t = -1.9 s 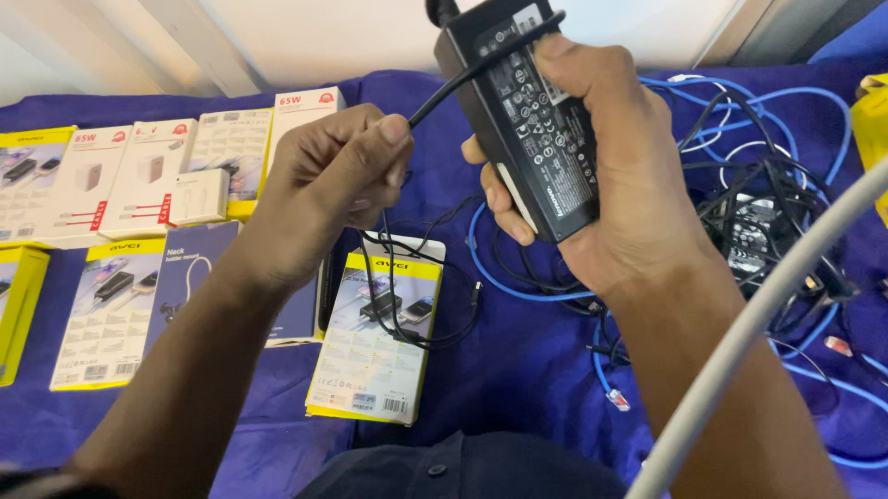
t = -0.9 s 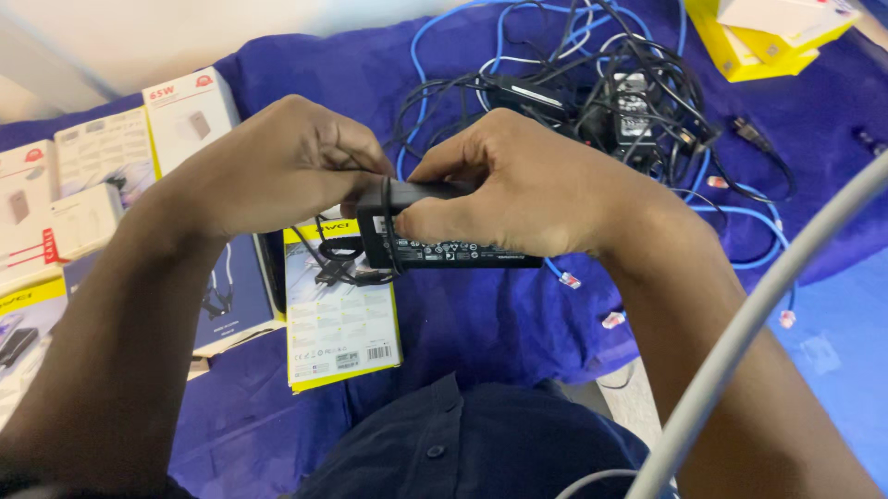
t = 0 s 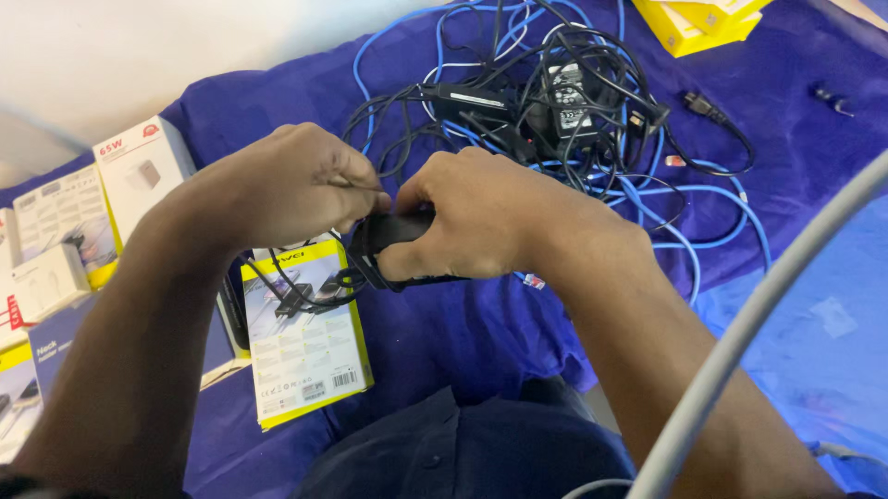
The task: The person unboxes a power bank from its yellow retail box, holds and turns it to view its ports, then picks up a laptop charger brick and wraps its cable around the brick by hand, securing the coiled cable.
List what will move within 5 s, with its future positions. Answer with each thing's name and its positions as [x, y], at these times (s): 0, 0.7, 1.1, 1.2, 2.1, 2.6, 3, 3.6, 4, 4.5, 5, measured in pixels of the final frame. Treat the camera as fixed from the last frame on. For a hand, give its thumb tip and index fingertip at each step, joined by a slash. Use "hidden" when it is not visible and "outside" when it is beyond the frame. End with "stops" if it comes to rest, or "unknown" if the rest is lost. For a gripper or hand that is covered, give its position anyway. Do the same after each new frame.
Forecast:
black laptop charger brick with cable: [423, 247] [366, 155] [346, 137] [342, 122] [336, 99] [335, 85] [330, 80] [324, 103] [307, 110] [285, 91] [297, 107]
left hand: [372, 203]/[359, 217] [330, 131]/[318, 126] [306, 110]/[301, 118] [303, 98]/[299, 104] [247, 57]/[273, 46] [226, 78]/[253, 97] [195, 69]/[243, 100] [215, 103]/[270, 134] [206, 115]/[250, 144] [204, 92]/[240, 132] [218, 123]/[254, 150]
right hand: [385, 270]/[418, 239] [346, 179]/[373, 103] [321, 158]/[325, 100] [313, 148]/[319, 86] [306, 17]/[312, 42] [329, 6]/[309, 61] outside/[298, 54] [312, 17]/[276, 80] [269, 150]/[287, 130] [286, 136]/[265, 21] [331, 181]/[307, 102]

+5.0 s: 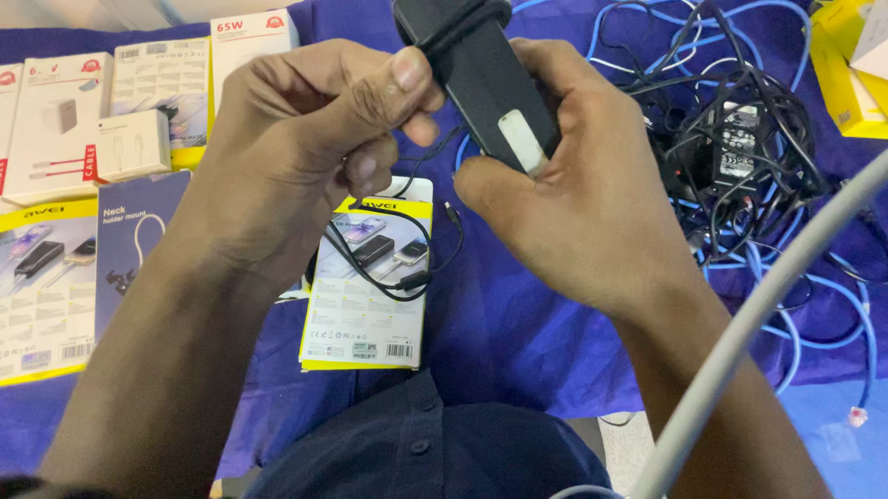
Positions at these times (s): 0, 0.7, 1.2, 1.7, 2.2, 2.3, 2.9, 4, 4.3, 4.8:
black laptop charger brick with cable: [479, 76] [488, 104] [526, 96] [454, 202] [434, 263] [431, 262] [465, 185] [522, 78] [536, 73] [538, 74]
left hand: [400, 67]/[414, 108] [417, 61]/[442, 154] [403, 100]/[417, 151] [383, 209]/[385, 212] [399, 201]/[393, 201] [409, 202]/[389, 203] [445, 150]/[432, 138] [440, 67]/[434, 88] [438, 65]/[436, 79] [443, 35]/[451, 71]
right hand: [473, 168]/[478, 70] [472, 183]/[463, 165] [530, 181]/[481, 150] [451, 208]/[461, 258] [401, 297]/[415, 262] [408, 301]/[430, 254] [438, 215]/[490, 191] [587, 2]/[522, 79] outside/[524, 61] outside/[497, 56]

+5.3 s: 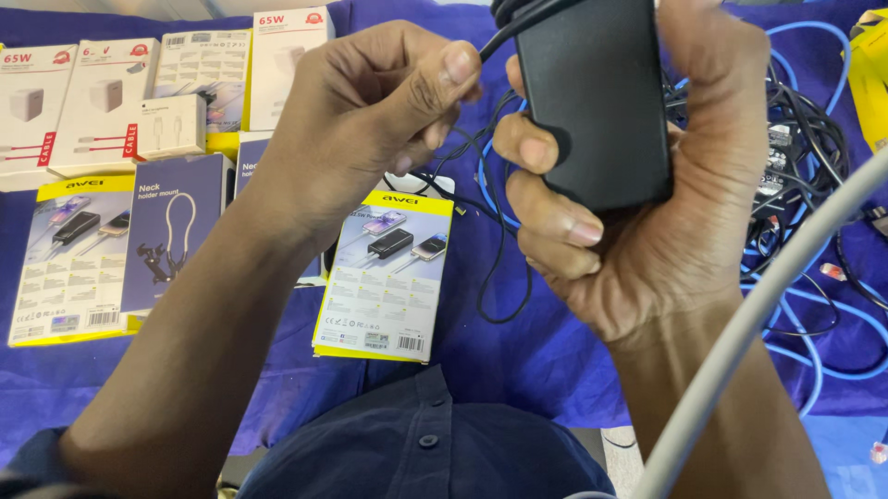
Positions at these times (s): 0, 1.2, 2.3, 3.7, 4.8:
black laptop charger brick with cable: [590, 80] [551, 84] [569, 90] [480, 207] [494, 174]
left hand: [466, 56]/[471, 89] [477, 49]/[498, 71] [470, 63]/[478, 52] [413, 192]/[432, 182] [470, 138]/[464, 125]
right hand: [726, 12]/[540, 81] [534, 63]/[538, 54] [638, 16]/[532, 66] [501, 207]/[484, 224] [459, 230]/[510, 233]

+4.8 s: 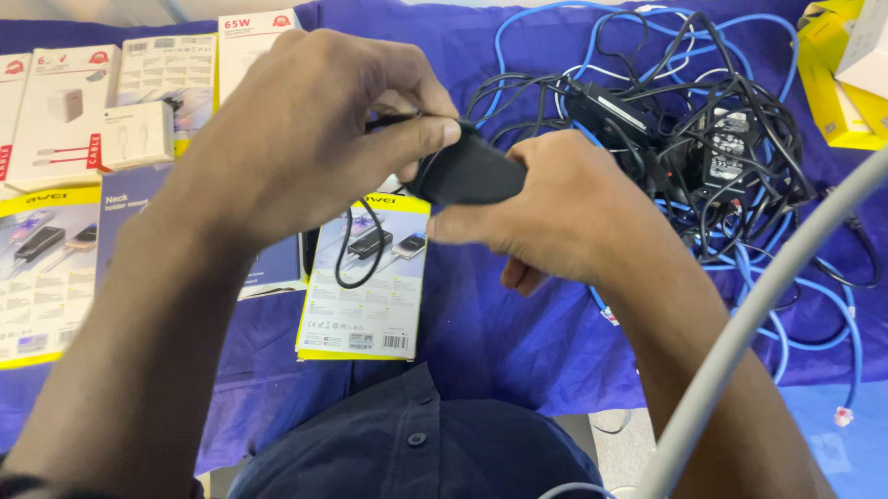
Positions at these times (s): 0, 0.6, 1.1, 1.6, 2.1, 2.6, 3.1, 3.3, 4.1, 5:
black laptop charger brick with cable: [469, 169] [514, 77] [522, 77] [519, 78] [548, 61] [612, 58] [578, 72] [555, 73] [545, 78] [540, 75]
left hand: [442, 134]/[436, 121] [431, 64]/[422, 75] [436, 15]/[425, 40] [432, 24]/[453, 91] [406, 86]/[387, 176] [336, 116]/[310, 112] [373, 148]/[372, 28] [447, 65]/[444, 96] [351, 138]/[358, 60] [481, 105]/[440, 128]
right hand: [437, 227]/[488, 228] [462, 83]/[476, 115] [503, 32]/[488, 90] outside/[486, 67] outside/[531, 59] outside/[618, 73] [597, 15]/[572, 83] [495, 64]/[542, 82] [491, 120]/[562, 88] [488, 108]/[576, 98]

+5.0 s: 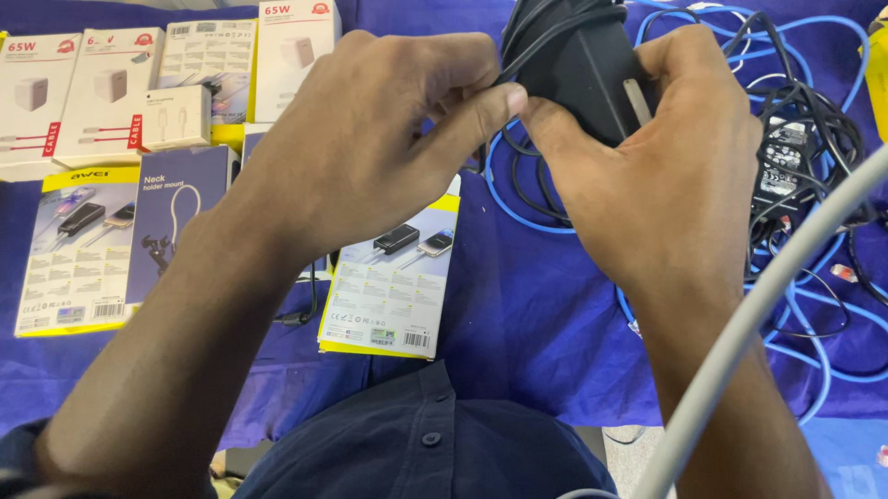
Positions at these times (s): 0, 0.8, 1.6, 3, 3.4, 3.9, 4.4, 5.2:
black laptop charger brick with cable: [580, 69] [573, 107] [563, 93] [582, 84] [565, 102] [567, 109] [581, 103] [601, 79]
left hand: [517, 98]/[472, 121] [517, 76]/[487, 111] [491, 38]/[486, 127] [494, 25]/[481, 113] [499, 60]/outside [486, 116]/[565, 23] [503, 95]/[545, 19] [508, 77]/[503, 79]
right hand: [523, 102]/[617, 95] [578, 78]/[553, 119] [598, 53]/[541, 95] [533, 105]/[536, 127] [499, 142]/[529, 149] [508, 154]/[537, 146] [538, 126]/[534, 129] [585, 78]/[558, 114]

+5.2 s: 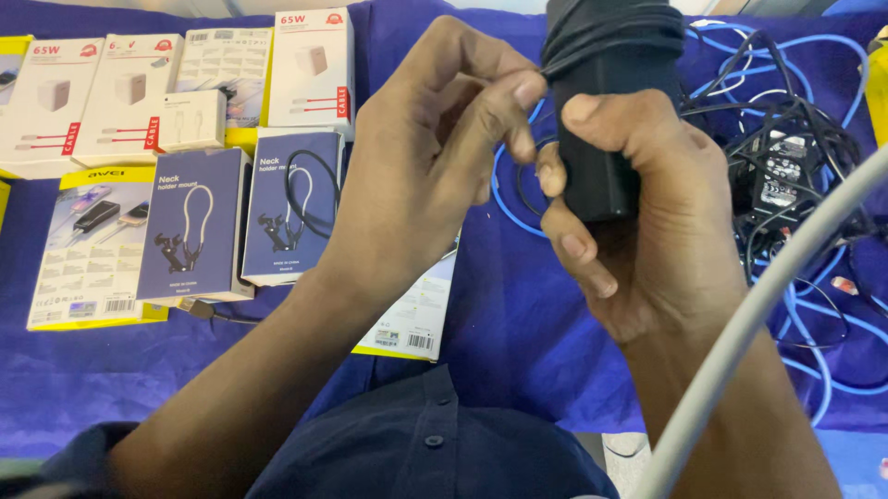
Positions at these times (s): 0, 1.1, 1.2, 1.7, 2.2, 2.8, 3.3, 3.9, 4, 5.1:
black laptop charger brick with cable: [613, 94] [531, 96] [527, 96] [544, 93] [573, 92] [520, 87] [497, 82] [542, 72] [546, 77] [538, 99]
left hand: [522, 90]/[517, 92] [510, 81]/[470, 116] [516, 92]/[473, 113] [500, 84]/[459, 96] [468, 64]/[461, 95] [459, 50]/[426, 113] [462, 61]/[442, 116] [461, 14]/[458, 100] [465, 18]/[452, 102] [476, 79]/[476, 122]
right hand: [597, 93]/[570, 127] [499, 173]/[555, 102] [493, 170]/[549, 120] [511, 139]/[529, 111] [588, 106]/[509, 119] [544, 123]/[511, 137] [487, 168]/[536, 89] [571, 137]/[521, 129] [580, 137]/[517, 133] [501, 133]/[520, 128]

